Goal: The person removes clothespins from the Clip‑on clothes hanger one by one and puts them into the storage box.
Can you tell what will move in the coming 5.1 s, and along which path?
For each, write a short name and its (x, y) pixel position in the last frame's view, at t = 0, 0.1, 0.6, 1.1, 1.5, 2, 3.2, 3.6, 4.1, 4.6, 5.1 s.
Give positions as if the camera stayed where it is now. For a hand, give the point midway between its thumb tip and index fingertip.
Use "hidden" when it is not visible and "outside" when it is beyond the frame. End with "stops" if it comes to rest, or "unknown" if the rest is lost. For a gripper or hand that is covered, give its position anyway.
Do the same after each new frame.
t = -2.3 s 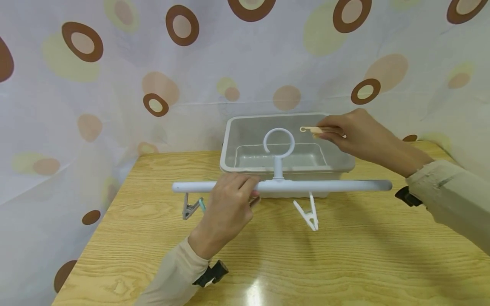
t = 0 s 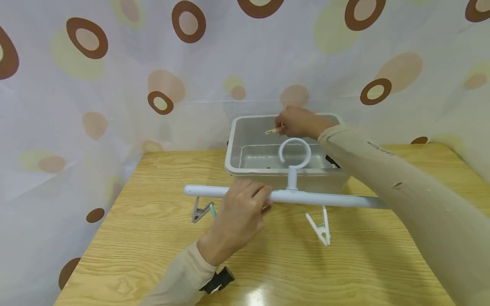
pale blue clip-on hanger: hidden (292, 196) (291, 196) (292, 196) (292, 195) (291, 193) (295, 183) (295, 182) (300, 181) (300, 182) (291, 178)
pale yellow clothespin: hidden (278, 135) (285, 149) (314, 166) stops
white clothespin: hidden (322, 229) (321, 229) (322, 228) (323, 228) (323, 226) (328, 215) (330, 214) (332, 211) (334, 209) (353, 200)
teal clothespin: hidden (213, 212) (213, 211) (215, 211) (215, 212) (213, 211) (217, 203) (217, 202) (219, 201) (220, 203) (213, 202)

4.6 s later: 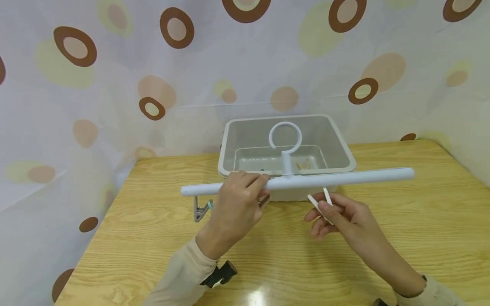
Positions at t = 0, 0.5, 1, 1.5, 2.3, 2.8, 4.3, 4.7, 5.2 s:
pale blue clip-on hanger: (289, 181) (280, 178) (284, 180) (285, 181) (289, 186) (289, 187) (288, 187) (288, 189) (289, 191)
white clothespin: (323, 207) (341, 197) (338, 201) (334, 204) (329, 209) (330, 208) (343, 147) (332, 136) (328, 136)
left hand: (273, 183) (265, 180) (268, 181) (269, 182) (273, 189) (273, 190) stops
right hand: (318, 202) (334, 194) (333, 202) (333, 208) (328, 213) (329, 213) (345, 158) (340, 151) (336, 146)

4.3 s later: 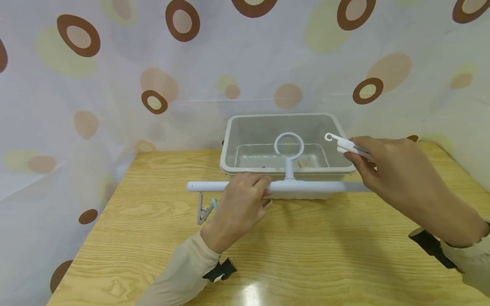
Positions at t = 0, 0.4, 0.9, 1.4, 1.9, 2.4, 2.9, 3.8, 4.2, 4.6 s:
pale blue clip-on hanger: (289, 185) (290, 187) (290, 189) (290, 190) (290, 189) (291, 191) (292, 192) (290, 196) (288, 202) (292, 206)
white clothespin: (347, 145) (336, 135) (332, 134) (320, 122) (305, 122) (298, 124) (291, 125) (267, 147) (267, 159) (258, 164)
teal clothespin: (215, 204) (216, 205) (216, 205) (216, 206) (216, 206) (216, 208) (216, 208) (216, 212) (214, 216) (215, 217)
left hand: (274, 189) (276, 191) (276, 190) (276, 190) (275, 189) (275, 191) (276, 193) (274, 196) (272, 203) (275, 208)
right hand: (349, 157) (344, 150) (339, 145) (328, 132) (312, 128) (307, 129) (300, 129) (277, 148) (269, 166) (264, 173)

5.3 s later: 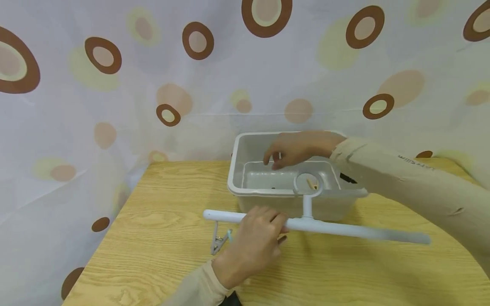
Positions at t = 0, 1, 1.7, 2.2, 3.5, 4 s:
pale blue clip-on hanger: (307, 224) (305, 210) (306, 210) (303, 209) (322, 193) (319, 193)
teal clothespin: (230, 235) (226, 228) (226, 230) (223, 230) (236, 213) (235, 209)
left hand: (290, 224) (288, 213) (289, 213) (288, 210) (287, 212) (290, 215)
right hand: (275, 168) (323, 189) (316, 213) (315, 214) (333, 201) (329, 202)

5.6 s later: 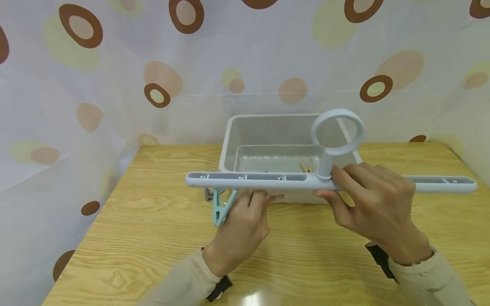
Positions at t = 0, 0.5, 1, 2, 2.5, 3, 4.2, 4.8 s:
pale blue clip-on hanger: (322, 181) (323, 182) (320, 183) (310, 184) (315, 178) (320, 174) (320, 185) (323, 194)
pink clothespin: (274, 198) (274, 196) (276, 199) (258, 194) (275, 192) (286, 203) (266, 163) (253, 135)
teal clothespin: (222, 208) (225, 200) (229, 207) (222, 199) (235, 195) (248, 189) (253, 210) (255, 217)
left hand: (275, 195) (283, 191) (286, 194) (268, 189) (284, 195) (296, 202) (273, 166) (262, 140)
right hand: (330, 183) (330, 183) (325, 186) (316, 185) (321, 180) (326, 176) (327, 190) (331, 197)

